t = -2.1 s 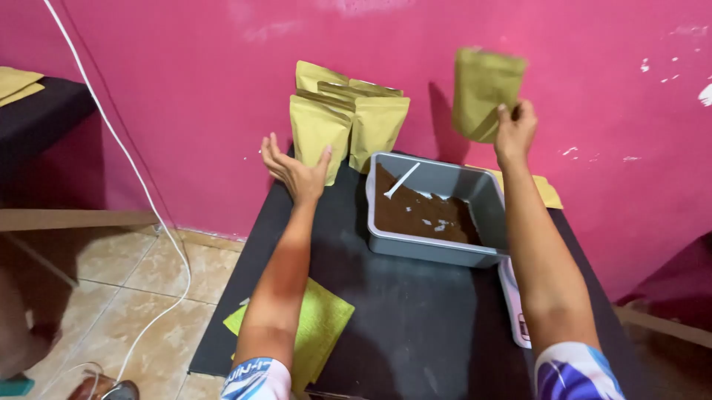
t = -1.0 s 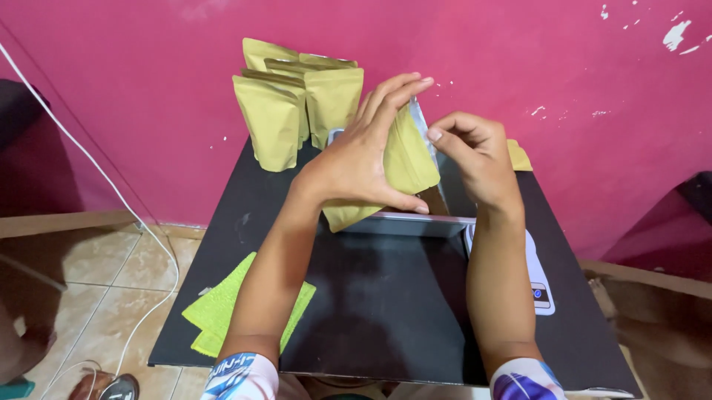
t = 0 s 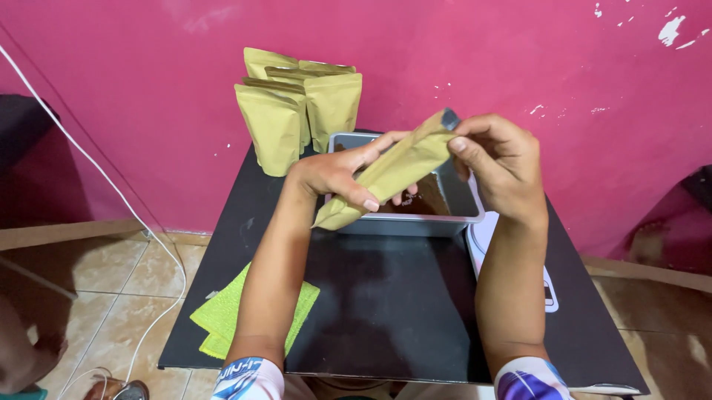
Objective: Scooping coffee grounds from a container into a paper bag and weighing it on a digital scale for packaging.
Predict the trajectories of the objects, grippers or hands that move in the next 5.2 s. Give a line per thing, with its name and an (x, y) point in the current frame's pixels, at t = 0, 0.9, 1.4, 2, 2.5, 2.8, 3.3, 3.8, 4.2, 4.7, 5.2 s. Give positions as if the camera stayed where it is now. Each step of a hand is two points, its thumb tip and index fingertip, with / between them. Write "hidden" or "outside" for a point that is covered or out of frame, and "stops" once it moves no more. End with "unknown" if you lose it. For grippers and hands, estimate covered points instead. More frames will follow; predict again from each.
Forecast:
yellow foil-lined paper pouch: (392, 169) (373, 149) (311, 147) (320, 145) (320, 132) (321, 133) (325, 139) (312, 172) (318, 149) (314, 137) (313, 141)
white plastic spoon: (360, 160) (360, 160) (360, 160) (368, 170) (401, 184) (389, 170) (371, 176) (378, 179) (368, 167) (399, 181) (380, 176)
left hand: (369, 211)/(419, 140) (404, 166)/(396, 81) (326, 179)/(323, 111) (356, 162)/(326, 97) (349, 150)/(320, 76) (348, 152)/(325, 76) (342, 170)/(327, 95) (345, 187)/(320, 140) (344, 167)/(318, 106) (342, 156)/(317, 85) (338, 162)/(311, 94)
right hand: (456, 141)/(453, 137) (433, 138)/(433, 114) (375, 176)/(373, 136) (384, 157)/(390, 124) (409, 164)/(405, 168) (401, 154)/(397, 157) (384, 170)/(379, 169) (390, 164)/(382, 170) (380, 161)/(375, 161) (407, 166)/(407, 165) (389, 170)/(385, 176)

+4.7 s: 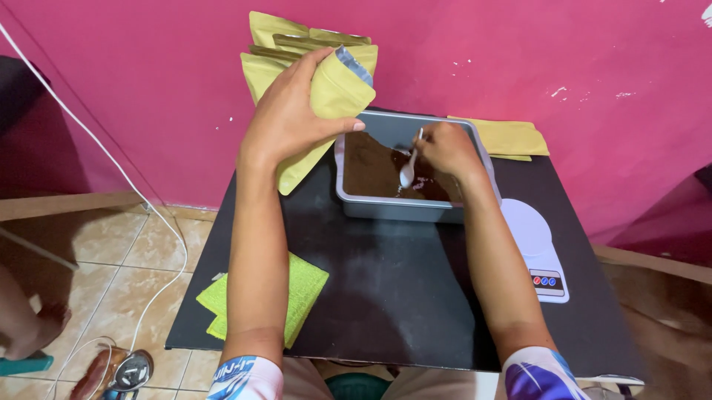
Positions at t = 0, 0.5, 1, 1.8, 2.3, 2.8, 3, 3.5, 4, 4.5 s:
yellow foil-lined paper pouch: (326, 109) (325, 113) (323, 127) (327, 129) (327, 126) (323, 138) (323, 138) (327, 137) (331, 148) (345, 158)
white plastic spoon: (413, 159) (392, 153) (391, 146) (388, 146) (396, 150) (384, 143) (394, 150) (393, 153) (385, 152) (430, 126)
left hand: (355, 131)/(331, 51) (350, 136)/(324, 62) (342, 154)/(326, 91) (354, 143)/(331, 90) (334, 159)/(344, 89) (338, 158)/(328, 91) (334, 155)/(325, 86) (325, 166)/(338, 114) (347, 176)/(341, 112) (360, 187)/(358, 123)
right hand: (420, 144)/(419, 143) (401, 148)/(396, 153) (400, 136)/(392, 142) (395, 141)/(389, 142) (409, 138)/(405, 144) (400, 132)/(394, 137) (410, 135)/(402, 137) (405, 139)/(400, 145) (393, 141)/(387, 144) (453, 113)/(446, 113)

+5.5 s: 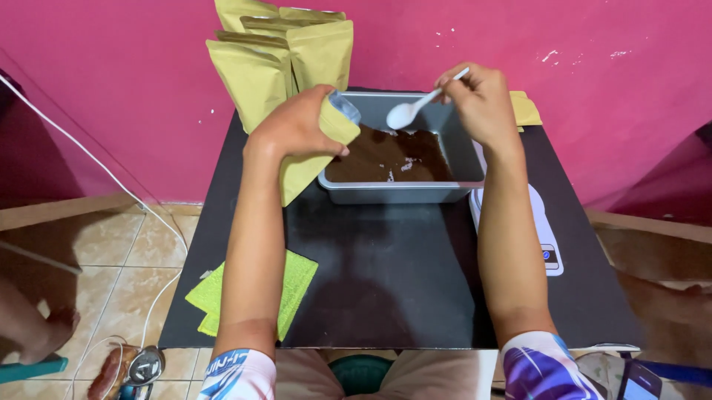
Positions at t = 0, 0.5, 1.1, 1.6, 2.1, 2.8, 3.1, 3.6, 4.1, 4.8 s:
yellow foil-lined paper pouch: (323, 136) (314, 121) (314, 120) (317, 118) (317, 119) (318, 134) (316, 135) (320, 134) (330, 150) (333, 142)
white plastic spoon: (424, 101) (370, 144) (391, 137) (398, 127) (389, 151) (376, 126) (368, 138) (391, 114) (423, 97) (416, 93)
left hand: (339, 156)/(330, 94) (332, 137)/(315, 69) (333, 137)/(318, 69) (334, 136)/(321, 71) (335, 138)/(321, 71) (334, 148)/(321, 82) (324, 159)/(324, 100) (332, 160)/(329, 102) (360, 166)/(349, 107) (353, 154)/(343, 91)
right hand: (447, 83)/(437, 85) (377, 134)/(369, 141) (400, 116)/(399, 120) (412, 112)/(406, 113) (399, 133)/(393, 140) (388, 114)/(383, 117) (373, 128)/(368, 134) (402, 104)/(396, 106) (451, 79)/(444, 82) (442, 81)/(433, 78)

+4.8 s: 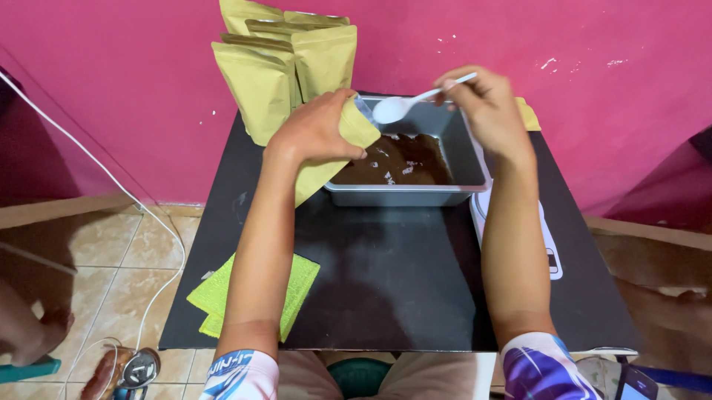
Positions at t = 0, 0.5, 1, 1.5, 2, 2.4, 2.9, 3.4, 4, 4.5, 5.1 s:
yellow foil-lined paper pouch: (337, 144) (307, 82) (317, 100) (319, 137) (320, 143) (321, 148) (343, 147) (348, 147) (330, 125) (300, 79) (342, 125)
white plastic spoon: (421, 98) (376, 152) (377, 136) (386, 133) (394, 148) (382, 124) (429, 97) (397, 113) (414, 138) (377, 135) (392, 138)
left hand: (356, 157)/(348, 94) (331, 78)/(263, 9) (337, 102)/(307, 45) (333, 140)/(322, 86) (337, 148)/(323, 94) (335, 154)/(326, 102) (352, 162)/(353, 103) (362, 158)/(360, 99) (339, 132)/(333, 81) (326, 79)/(284, 7) (355, 79)/(314, 69)
right hand: (446, 86)/(438, 83) (381, 144)/(376, 151) (387, 128)/(381, 133) (398, 120)/(392, 122) (411, 129)/(404, 130) (395, 115)/(386, 119) (459, 82)/(453, 83) (394, 114)/(387, 112) (427, 121)/(424, 120) (378, 140)/(377, 143) (388, 141)/(385, 142)

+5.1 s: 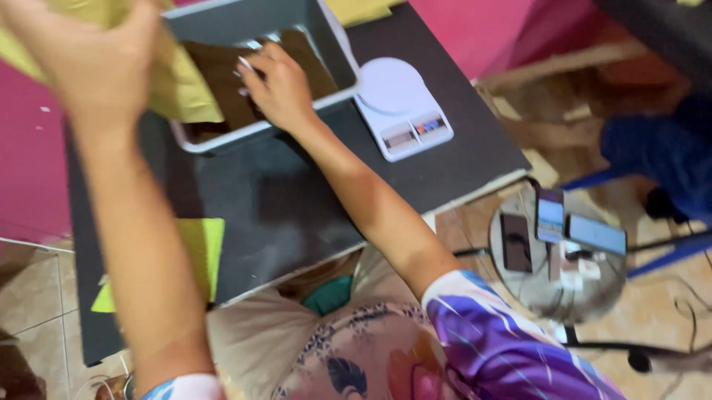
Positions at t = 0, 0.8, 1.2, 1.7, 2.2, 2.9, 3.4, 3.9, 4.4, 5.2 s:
yellow foil-lined paper pouch: (156, 67) (75, 144) (133, 133) (90, 129) (92, 183) (143, 240) (98, 97) (163, 93) (151, 97) (164, 98)
white plastic spoon: (246, 64) (248, 64) (249, 64) (249, 102) (253, 105) (252, 96) (253, 101) (256, 66) (247, 63) (243, 93)
left hand: outside (103, 122)/(24, 101) (162, 117)/(71, 74) (102, 95)/(1, 113) (13, 178)/(32, 170) (75, 243)/(105, 216) (113, 88)/(40, 42) (205, 104)/(137, 33) (197, 101)/(120, 39) (204, 102)/(137, 41)
right hand: (241, 70)/(242, 72) (249, 46)/(257, 46) (248, 67)/(260, 71) (249, 105)/(267, 110) (252, 111)/(270, 115) (252, 102)/(268, 108) (252, 105)/(268, 109) (250, 59)/(261, 67) (245, 44)/(247, 48) (245, 89)/(240, 93)

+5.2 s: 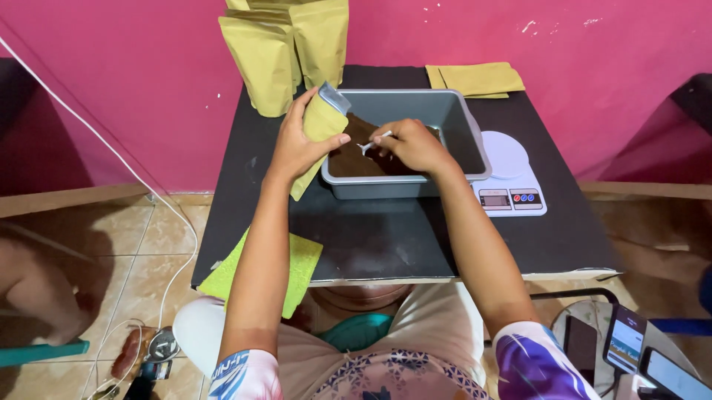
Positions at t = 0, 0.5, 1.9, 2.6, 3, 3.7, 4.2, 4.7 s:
white plastic spoon: (375, 141) (378, 139) (391, 80) (384, 147) (373, 151) (395, 127) (403, 73) (418, 85)
right hand: (378, 139)/(372, 141) (384, 134)/(377, 137) (414, 78)/(406, 77) (393, 141)/(390, 147) (378, 147)/(372, 153) (411, 118)/(403, 120) (427, 60)/(419, 62) (437, 76)/(432, 76)

